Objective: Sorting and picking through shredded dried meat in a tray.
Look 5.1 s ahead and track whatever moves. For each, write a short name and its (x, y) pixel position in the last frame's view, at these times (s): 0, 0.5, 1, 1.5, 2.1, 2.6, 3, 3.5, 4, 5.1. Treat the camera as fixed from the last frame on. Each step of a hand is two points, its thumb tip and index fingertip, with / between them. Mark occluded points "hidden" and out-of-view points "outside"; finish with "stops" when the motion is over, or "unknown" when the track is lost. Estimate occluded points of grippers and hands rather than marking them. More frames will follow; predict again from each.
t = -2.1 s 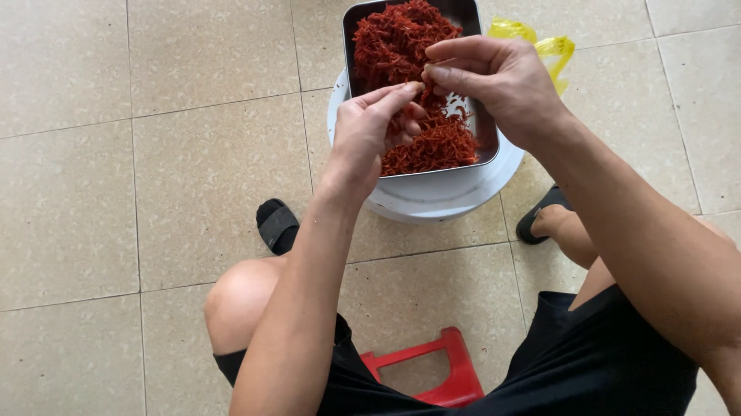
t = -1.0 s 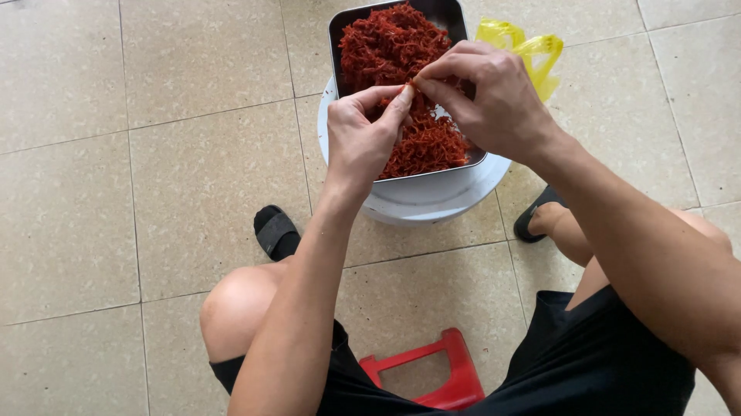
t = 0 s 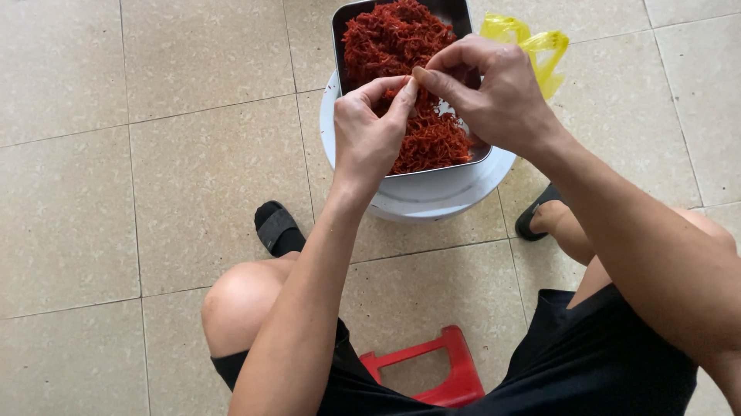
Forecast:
small clump of red dried meat shreds: (413, 79) (413, 79) (396, 78) (416, 83) (419, 84) (415, 82) (416, 81) (411, 80) (412, 78) (409, 70)
left hand: (413, 87)/(414, 81) (415, 87)/(419, 83) (390, 76)/(392, 74) (409, 86)/(413, 84) (418, 91)/(420, 86) (409, 84)/(412, 77) (414, 90)/(414, 76) (406, 76)/(403, 67) (407, 78)/(408, 72) (395, 74)/(401, 67)
right hand: (420, 81)/(428, 77) (422, 80)/(426, 82) (444, 57)/(444, 70) (425, 71)/(431, 80) (426, 78)/(433, 86) (431, 83)/(431, 85) (427, 90)/(430, 94) (433, 76)/(431, 82) (422, 92)/(419, 85) (431, 63)/(424, 90)

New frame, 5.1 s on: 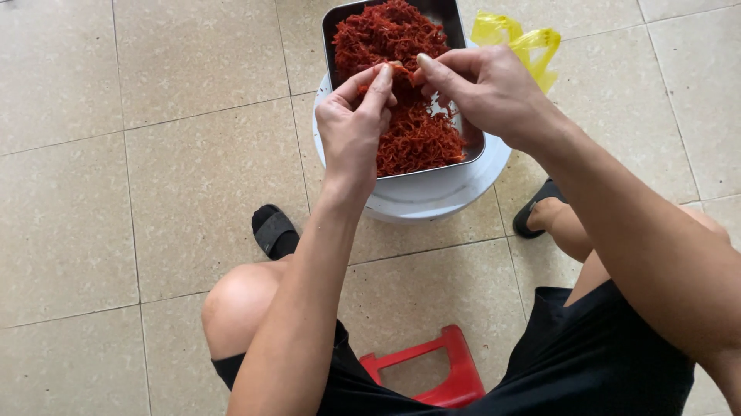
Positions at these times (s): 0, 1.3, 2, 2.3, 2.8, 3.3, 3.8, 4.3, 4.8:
small clump of red dried meat shreds: (402, 72) (387, 91) (406, 105) (417, 82) (414, 80) (403, 85) (426, 73) (408, 81) (414, 99)
left hand: (388, 75)/(393, 68) (386, 96)/(389, 85) (425, 115)/(432, 114) (419, 108)/(415, 82) (369, 66)/(381, 78) (388, 68)/(407, 84) (372, 74)/(381, 85) (390, 77)/(413, 95) (402, 98)/(420, 89)
right hand: (423, 64)/(418, 91) (422, 94)/(433, 92) (411, 100)/(414, 91) (429, 69)/(435, 78) (427, 71)/(435, 79) (424, 70)/(430, 79) (435, 65)/(435, 70) (425, 64)/(428, 75) (416, 85)/(417, 82)

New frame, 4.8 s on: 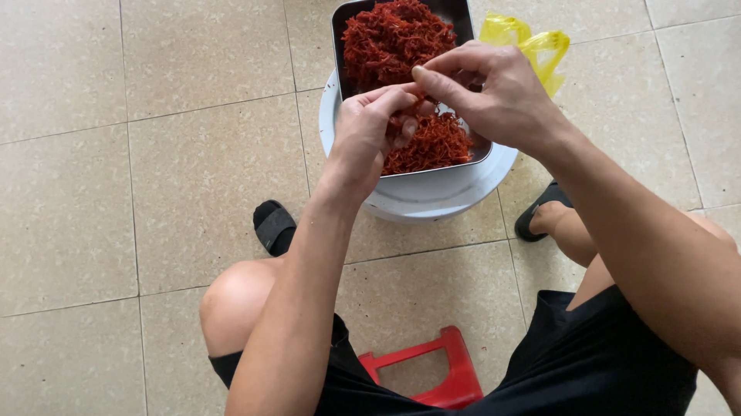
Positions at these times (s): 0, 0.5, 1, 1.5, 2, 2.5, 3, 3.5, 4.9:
small clump of red dried meat shreds: (419, 97) (429, 88) (422, 82) (421, 73) (422, 82) (419, 80) (420, 76) (422, 83) (425, 92)
left hand: (407, 96)/(426, 87) (414, 91)/(425, 93) (413, 94)/(419, 89) (403, 93)/(414, 89) (412, 97)/(419, 97) (406, 92)/(417, 92) (407, 94)/(416, 89) (413, 99)/(419, 95) (403, 89)/(395, 57)
right hand: (421, 83)/(422, 80) (431, 68)/(435, 76) (428, 73)/(432, 82) (437, 60)/(440, 69) (435, 82)/(430, 77) (430, 89)/(428, 81) (447, 79)/(436, 69) (435, 85)/(431, 80) (433, 92)/(434, 97)

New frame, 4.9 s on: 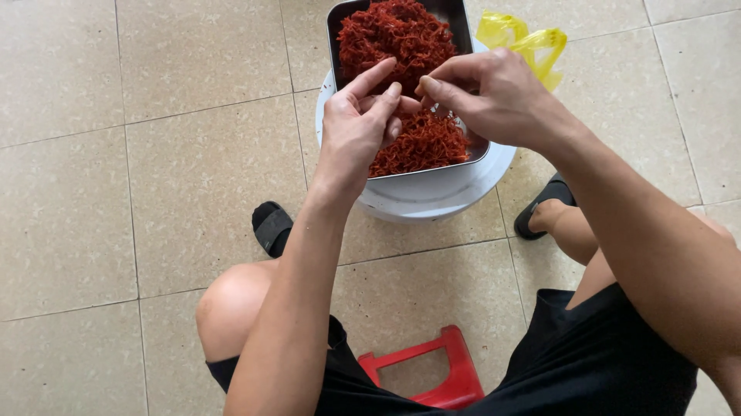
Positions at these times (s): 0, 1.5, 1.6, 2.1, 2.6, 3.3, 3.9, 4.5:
small clump of red dried meat shreds: (419, 92) (414, 80) (412, 87) (409, 81) (412, 91) (395, 115) (396, 119) (417, 81)
left hand: (397, 90)/(388, 59) (402, 94)/(414, 89) (405, 95)/(418, 89) (403, 94)/(413, 90) (415, 101)/(425, 94) (395, 91)/(402, 106) (387, 65)/(376, 22) (409, 93)/(415, 83)
right hand: (426, 92)/(427, 98) (426, 75)/(431, 83) (417, 88)/(421, 83) (422, 85)/(437, 87) (416, 89)/(425, 88) (424, 100)/(420, 94) (400, 110)/(407, 102) (430, 61)/(429, 82)

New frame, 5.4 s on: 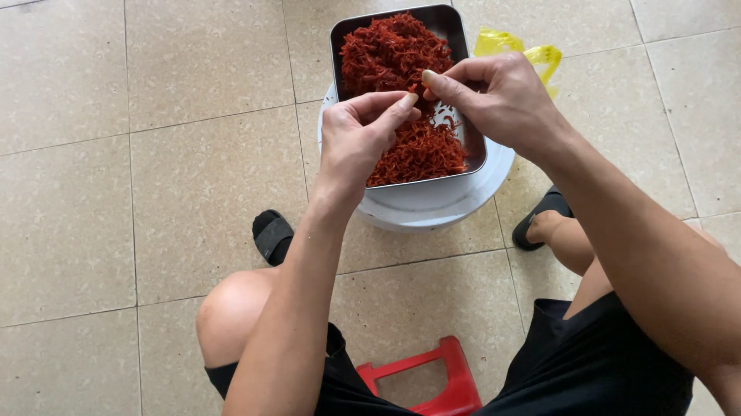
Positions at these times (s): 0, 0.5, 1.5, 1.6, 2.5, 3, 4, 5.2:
small clump of red dried meat shreds: (418, 95) (420, 100) (411, 99) (413, 99) (417, 96) (409, 91) (399, 97) (419, 90)
left hand: (409, 103)/(410, 96) (416, 109)/(415, 98) (407, 111)/(412, 103) (410, 110)/(411, 102) (409, 108)/(410, 108) (403, 97)/(406, 90) (393, 105)/(394, 97) (420, 108)/(417, 70)
right hand: (429, 83)/(432, 104) (425, 91)/(431, 115) (424, 104)/(418, 102) (427, 99)/(420, 100) (426, 105)/(423, 93) (423, 108)/(422, 101) (428, 95)/(427, 93) (427, 88)/(425, 88)

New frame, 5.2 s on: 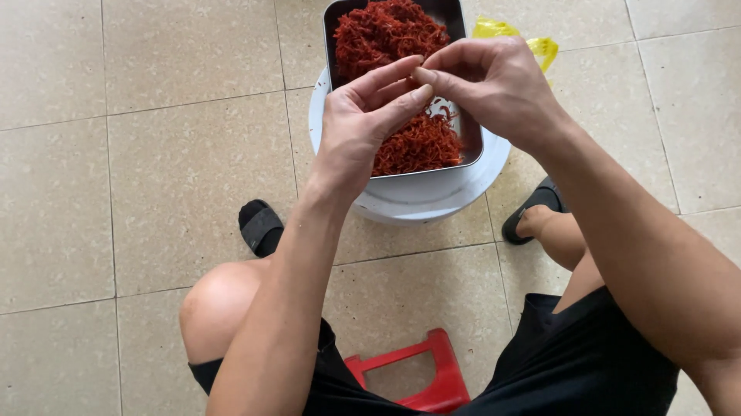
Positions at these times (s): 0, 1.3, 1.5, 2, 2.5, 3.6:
small clump of red dried meat shreds: (417, 81) (384, 87) (393, 103) (410, 82) (409, 83) (415, 101)
left hand: (418, 99)/(415, 60) (358, 90)/(390, 71) (368, 64)/(385, 98) (405, 87)/(407, 83) (400, 91)/(412, 86) (403, 73)/(423, 89)
right hand: (425, 78)/(423, 79) (435, 72)/(443, 80) (435, 75)/(444, 82) (457, 86)/(459, 85) (473, 93)/(474, 96) (434, 97)/(434, 83)

